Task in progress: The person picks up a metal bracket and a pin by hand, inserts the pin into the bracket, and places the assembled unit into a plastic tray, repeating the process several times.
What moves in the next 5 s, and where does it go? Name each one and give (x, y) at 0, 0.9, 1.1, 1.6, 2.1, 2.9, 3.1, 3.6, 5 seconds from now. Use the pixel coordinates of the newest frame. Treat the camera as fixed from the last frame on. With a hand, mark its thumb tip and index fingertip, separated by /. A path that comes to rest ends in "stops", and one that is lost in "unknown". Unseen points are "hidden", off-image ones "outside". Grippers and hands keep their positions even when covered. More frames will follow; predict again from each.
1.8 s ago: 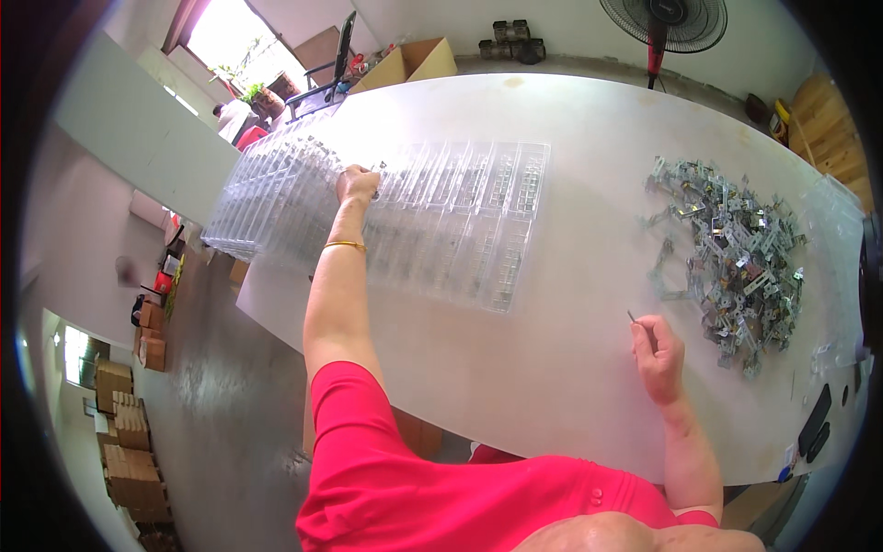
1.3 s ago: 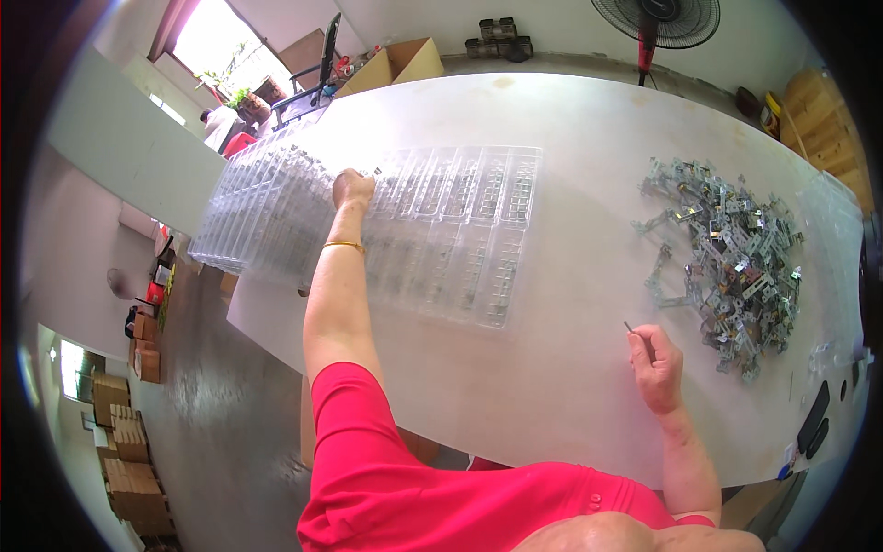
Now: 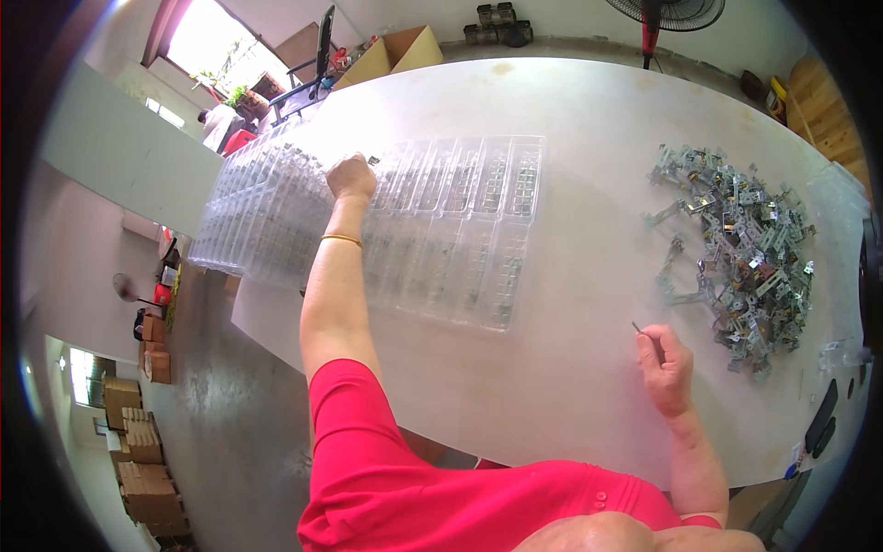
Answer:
thin metal pin: (639, 330) hidden hidden (637, 329) (636, 331) (603, 350) (601, 350) (615, 333) (662, 315)
metal bracket: (671, 259) (671, 259) (671, 259) (671, 259) (671, 259) (671, 259) (661, 261) (624, 278) (645, 321)
left hand: (360, 171)/(357, 170) (363, 171)/(360, 167) (362, 173)/(359, 166) (361, 177)/(364, 173) (341, 172)/(343, 167) (644, 270)/(659, 258) (632, 270)/(649, 264) (597, 280)/(595, 265) (637, 324)/(634, 316)

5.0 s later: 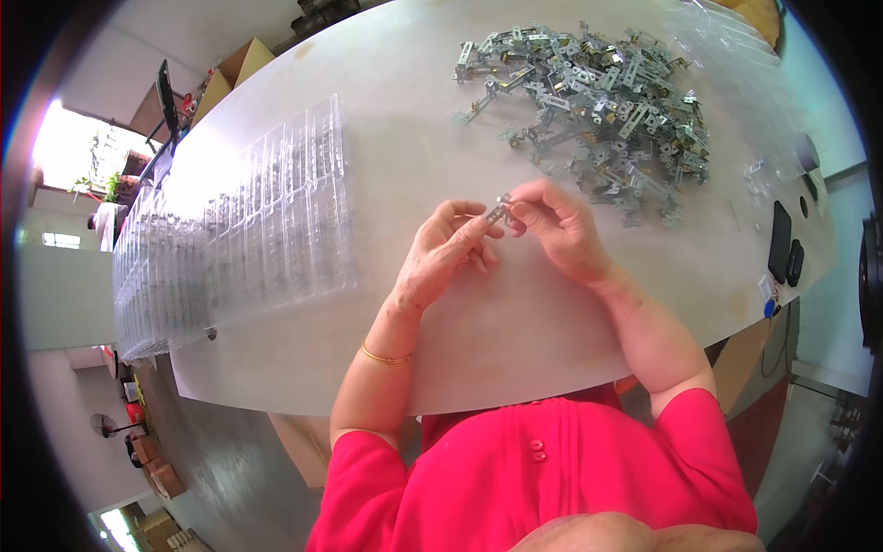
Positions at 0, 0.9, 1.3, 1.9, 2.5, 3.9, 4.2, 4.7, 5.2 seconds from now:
thin metal pin: (509, 201) (506, 201) (499, 201) (521, 181) (504, 200) (509, 208) (519, 190) (510, 196) (497, 217)
metal bracket: (493, 215) (475, 205) (487, 211) (486, 208) (476, 204) (485, 224) (483, 222) (470, 211) (479, 236)
left hand: (484, 222)/(485, 216) (476, 222)/(468, 198) (479, 230)/(480, 202) (483, 227)/(480, 208) (473, 221)/(470, 205) (487, 236)/(488, 224) (447, 209)/(481, 200) (451, 207)/(469, 189) (475, 221)/(486, 218)
right hand: (514, 209)/(511, 208) (514, 210)/(515, 211) (509, 213)/(510, 203) (526, 195)/(525, 198) (512, 209)/(515, 213) (520, 211)/(518, 209) (524, 204)/(519, 203) (519, 201)/(511, 203) (504, 225)/(504, 224)

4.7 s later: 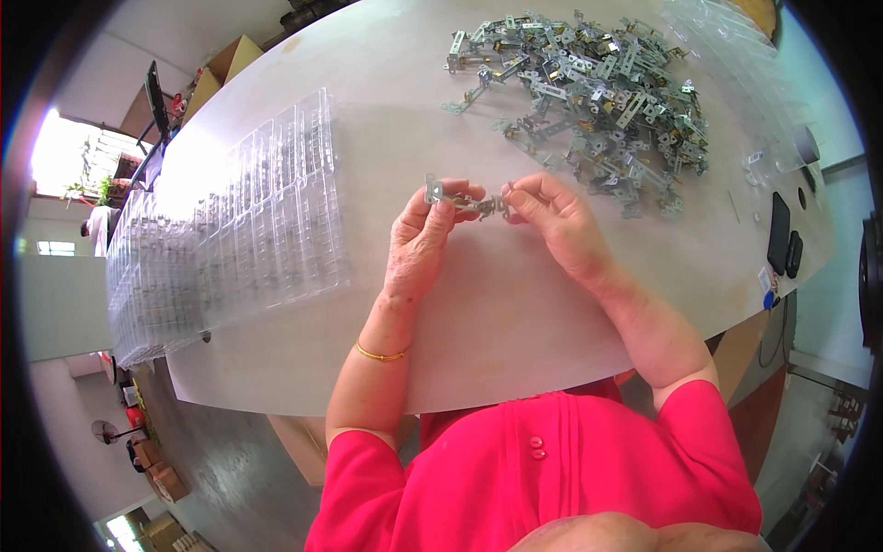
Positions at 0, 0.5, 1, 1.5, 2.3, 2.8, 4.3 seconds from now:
thin metal pin: (508, 188) (495, 210) (492, 208) (491, 212) (517, 185) (492, 203) (501, 198)
metal bracket: (466, 203) (475, 229) (468, 218) (468, 215) (480, 224) (464, 229) (492, 221)
left hand: (446, 199)/(465, 181) (472, 213)/(483, 210) (465, 215)/(468, 206) (465, 215)/(466, 205) (484, 228)/(489, 221) (462, 213)/(471, 211) (485, 228)/(484, 209)
right hand: (517, 192)/(509, 195) (502, 217)/(502, 216) (503, 221)/(504, 201) (501, 226)/(497, 205) (519, 200)/(517, 199) (501, 212)/(504, 217) (511, 204)/(508, 206)

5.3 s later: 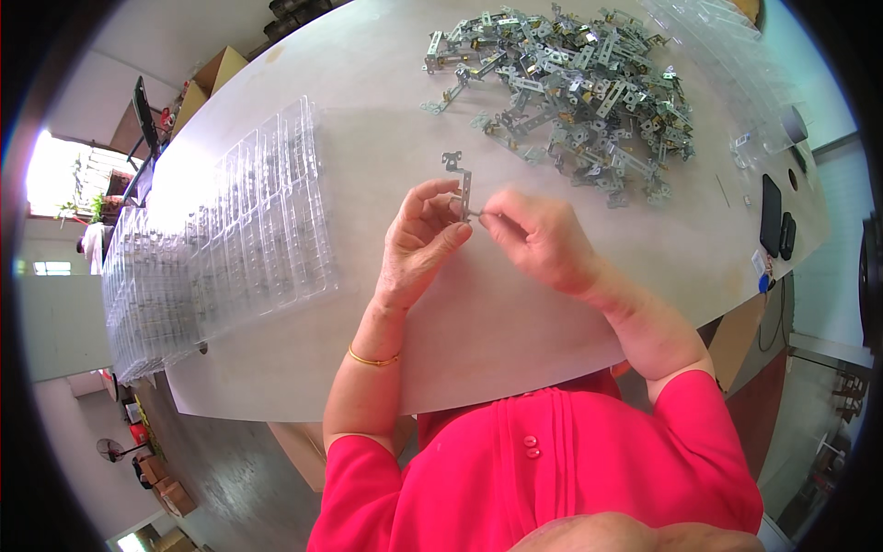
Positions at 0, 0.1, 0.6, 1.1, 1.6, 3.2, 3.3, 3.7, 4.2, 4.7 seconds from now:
thin metal pin: (476, 214) (471, 222) (481, 196) (495, 171) (504, 172) (478, 212) (478, 213) (479, 213) (459, 223) (453, 229)
metal bracket: (462, 189) (467, 192) (463, 193) (490, 206) (488, 199) (222, 284) (222, 285) hidden hidden hidden
left hand: (470, 230)/(459, 182) (472, 232)/(460, 186) (465, 228)/(458, 185) (481, 235)/(485, 201) (481, 222)/(468, 213) (215, 278)/(215, 283) (214, 278)/(214, 282) (171, 284)/(172, 282) (373, 130)/(375, 126) (433, 124)/(438, 102)
right hand: (490, 220)/(495, 216) (488, 224)/(494, 219) (495, 207)/(500, 204) (505, 181)/(500, 182) (514, 183)/(509, 179) (486, 214)/(489, 216) (486, 214)/(488, 216) (487, 215)/(489, 217) (475, 228)/(478, 224) (469, 231)/(470, 226)

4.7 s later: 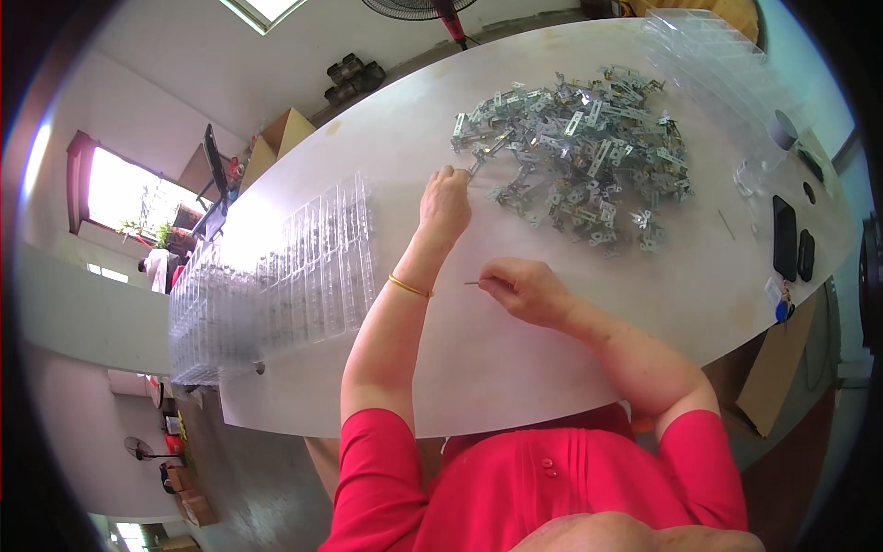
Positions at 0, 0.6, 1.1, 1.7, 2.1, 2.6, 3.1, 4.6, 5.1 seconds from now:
thin metal pin: (473, 283) (473, 282) (480, 264) (481, 257) (493, 250) (499, 243) (425, 249) (449, 241) (448, 245)
metal bracket: (476, 166) (473, 174) (478, 175) (454, 209) (466, 260) (477, 256) (492, 276) (447, 254) (449, 255)
metal bracket: hidden hidden hidden (429, 228) (429, 228) (429, 228) (424, 220) (450, 195) (450, 195)
left hand: (463, 195)/(467, 176) (460, 186)/(459, 178) (451, 188)/(460, 187) (429, 228)/(437, 226) (438, 269)/(444, 269) (477, 273)/(467, 262) (492, 288)/(482, 283) (438, 257)/(455, 264) (444, 257)/(450, 265)
right hand: (486, 285)/(487, 281) (486, 283)/(488, 280) (490, 265)/(491, 270) (490, 262)/(491, 265) (499, 253)/(498, 259) (506, 247)/(506, 250) (431, 247)/(434, 242) (460, 243)/(462, 240) (459, 246)/(459, 234)

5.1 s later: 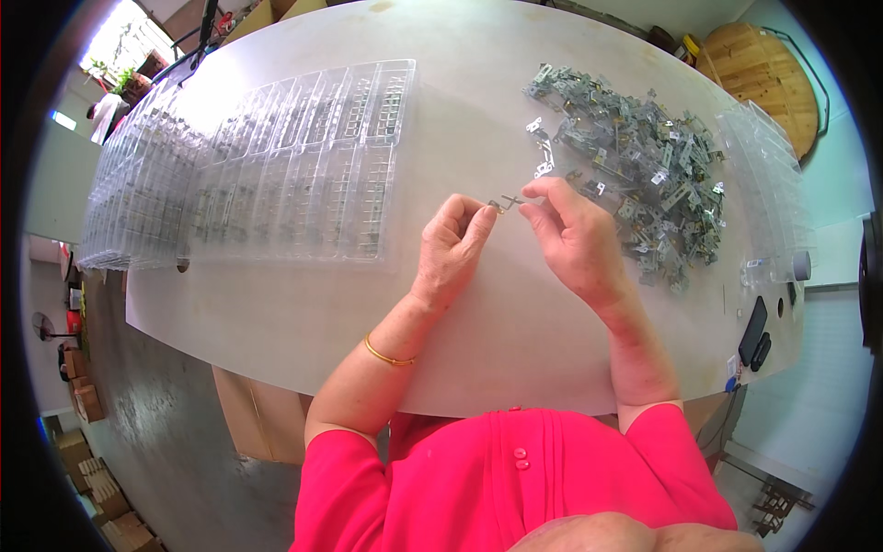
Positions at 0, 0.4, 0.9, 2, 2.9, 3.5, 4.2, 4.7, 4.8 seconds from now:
thin metal pin: (515, 200) (508, 201) (529, 182) (515, 200) (538, 204) (525, 203) (511, 203) stops
metal bracket: (498, 208) (504, 218) (515, 222) (502, 212) (513, 223) (509, 196) (491, 231) (489, 233) (489, 241)
left hand: (489, 207)/(488, 218) (503, 221)/(496, 229) (512, 225)/(507, 235) (494, 216)/(492, 223) (507, 222)/(506, 239) (486, 206)/(504, 184) (480, 204)/(497, 202) (494, 211)/(498, 208) (499, 216)/(501, 216)
right hand: (528, 207)/(536, 195) (523, 212)/(527, 201) (539, 194)/(539, 193) (531, 206)/(535, 201) (542, 204)/(541, 208) (559, 175)/(551, 182) (525, 211)/(529, 213) stops

